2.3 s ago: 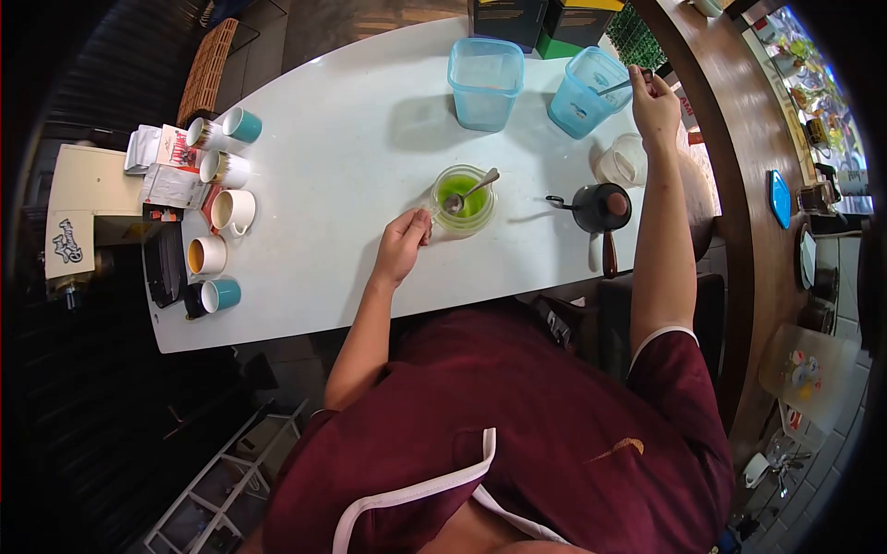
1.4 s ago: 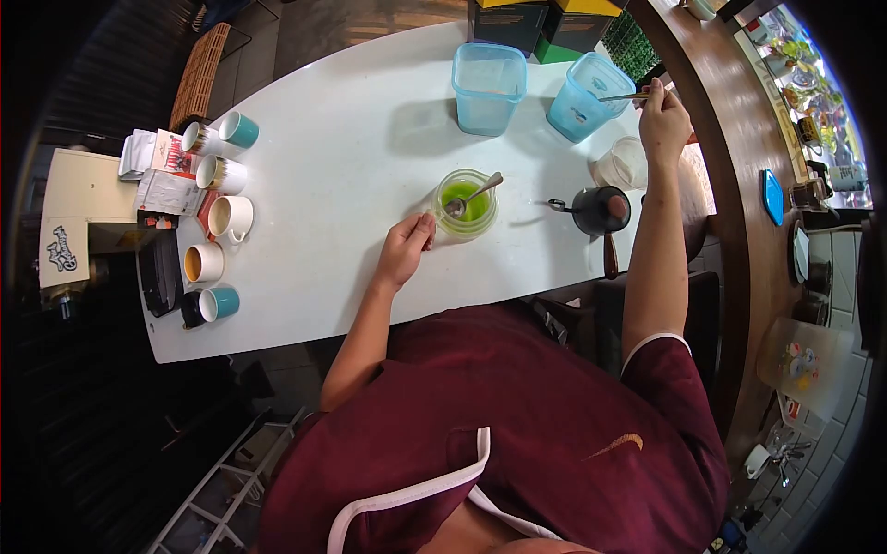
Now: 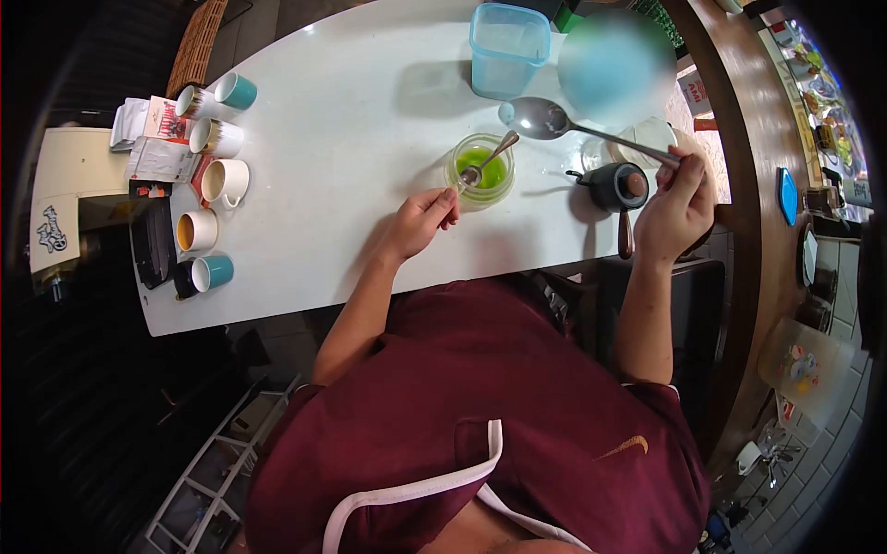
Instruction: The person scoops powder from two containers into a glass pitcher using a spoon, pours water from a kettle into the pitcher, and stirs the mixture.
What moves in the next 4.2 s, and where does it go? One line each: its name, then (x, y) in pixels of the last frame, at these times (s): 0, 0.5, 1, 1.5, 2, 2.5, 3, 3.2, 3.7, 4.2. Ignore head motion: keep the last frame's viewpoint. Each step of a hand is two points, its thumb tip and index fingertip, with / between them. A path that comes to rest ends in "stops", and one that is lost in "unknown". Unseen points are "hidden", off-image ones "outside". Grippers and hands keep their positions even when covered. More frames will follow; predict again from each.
long metal spoon: (589, 132) (596, 147) (705, 99) (637, 82) (639, 82) stops
black gooseneck kettle with wooden handle: (617, 188) (617, 188) (617, 188) (617, 188) (617, 188) (612, 189) (609, 150) (597, 134) (588, 126) (584, 129)
left hand: (452, 187)/(455, 216) (439, 181)/(456, 206) (415, 173)/(430, 191) (441, 152)/(438, 147) (512, 142)/(515, 134) (477, 132)/(475, 126) (464, 135)/(459, 125) stops
right hand: (697, 156)/(669, 141) (711, 216)/(685, 186) (759, 138)/(741, 124) (665, 60)/(656, 73) (670, 212)/(666, 215) (626, 218)/(607, 223) (624, 193)/(603, 201) (614, 176)/(596, 188) (602, 173)/(591, 172) (599, 178)/(590, 172)

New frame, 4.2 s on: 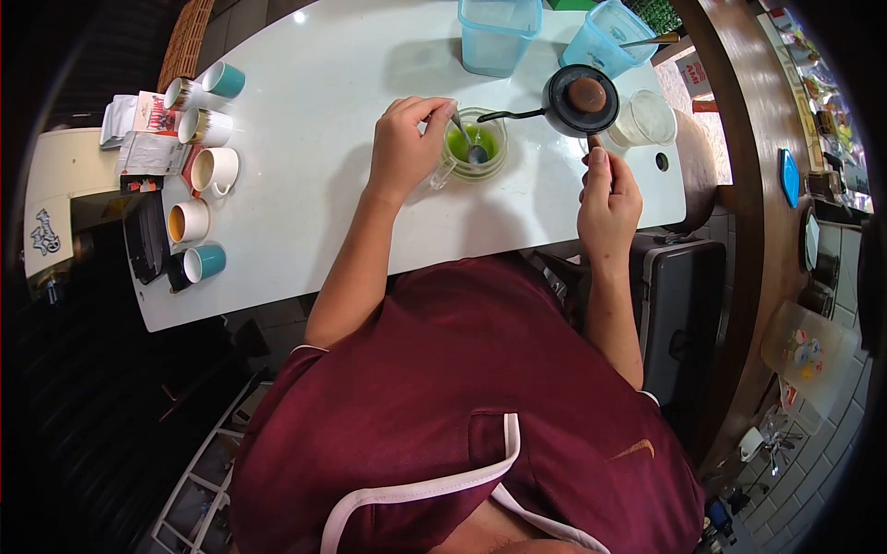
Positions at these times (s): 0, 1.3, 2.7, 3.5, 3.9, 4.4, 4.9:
black gooseneck kettle with wooden handle: (579, 102) (584, 104) (590, 93) stops
right hand: (596, 151)/(586, 146) (603, 153)/(589, 158) (609, 141)/(594, 147) stops

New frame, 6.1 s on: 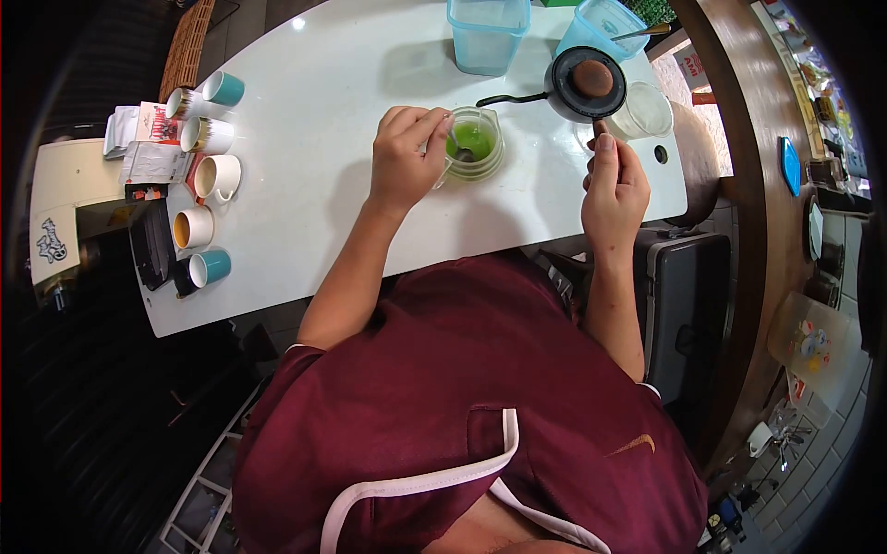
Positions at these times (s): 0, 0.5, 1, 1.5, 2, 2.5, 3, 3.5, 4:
small metal spoon: (457, 144) (467, 126) (451, 130) (465, 136) (450, 135) (462, 138) (455, 124) (447, 139) (462, 128)

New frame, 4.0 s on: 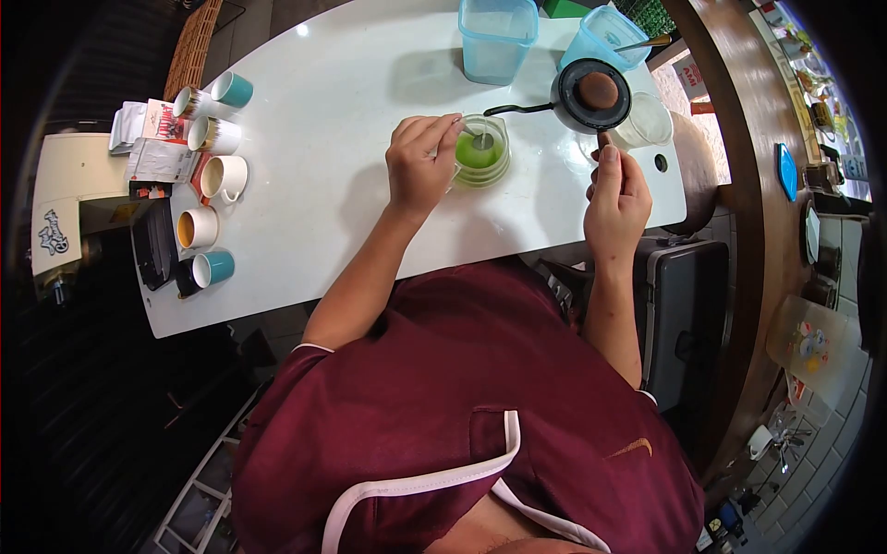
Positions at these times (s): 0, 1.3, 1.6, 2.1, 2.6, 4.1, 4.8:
small metal spoon: (471, 134) (462, 133) (467, 134) (458, 153) (472, 146) (474, 138) (465, 145)
black gooseneck kettle with wooden handle: (590, 97) hidden (592, 94) (595, 95) (595, 96) (594, 108) (594, 153)

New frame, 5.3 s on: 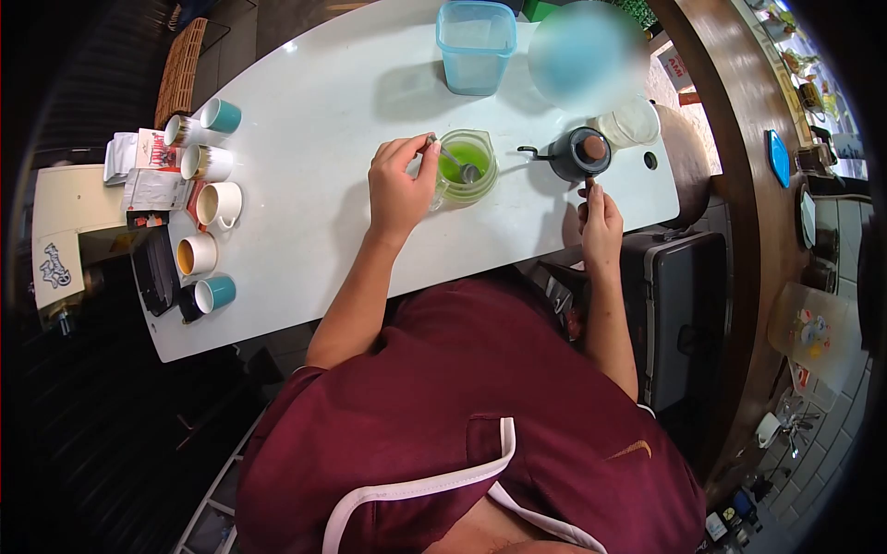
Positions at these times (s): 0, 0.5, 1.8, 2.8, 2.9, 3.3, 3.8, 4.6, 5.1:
long metal spoon: hidden (608, 47) (504, 25) (509, 22) (515, 14) (527, 8) (563, 16) (584, 129) (531, 7)
left hand: (435, 144)/(431, 136) (421, 157)/(412, 147) (362, 182)/(363, 178) (351, 184)/(361, 184) (352, 183)/(361, 183) (359, 179)/(367, 181) (372, 175)/(379, 177) (383, 156)/(392, 166) (369, 167)/(385, 167)
right hand: (598, 184)/(587, 189) (641, 40)/(659, 45) outside outside outside outside (650, 3)/(620, 9) (693, 168)/(659, 156) outside

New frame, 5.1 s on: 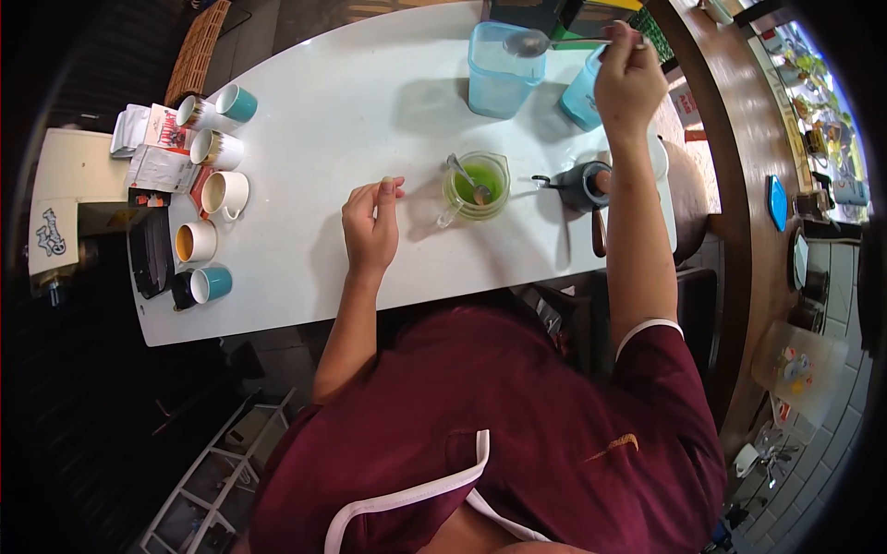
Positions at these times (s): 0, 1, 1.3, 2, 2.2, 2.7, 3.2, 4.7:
long metal spoon: (565, 42) (533, 56) (576, 37) (592, 122) (581, 49) (529, 73) (538, 74) (538, 74)
black gooseneck kettle with wooden handle: (585, 187) (585, 187) (585, 187) (585, 187) (585, 187) (585, 187) (585, 187) (573, 161)
left hand: (387, 178)/(401, 179) (364, 195)/(378, 196) (372, 188)/(385, 197) (392, 181)/(404, 183) (391, 183)/(401, 193) (377, 183)/(387, 193) (448, 158)/(443, 152) (444, 153)/(440, 154)
right hand: (619, 27)/(606, 29) (574, 20)/(570, 38) (647, 21)/(626, 33) (679, 145)/(652, 134) (653, 62)/(633, 59) (545, 46)/(557, 56) (614, 217)/(620, 225) (580, 201)/(574, 195)

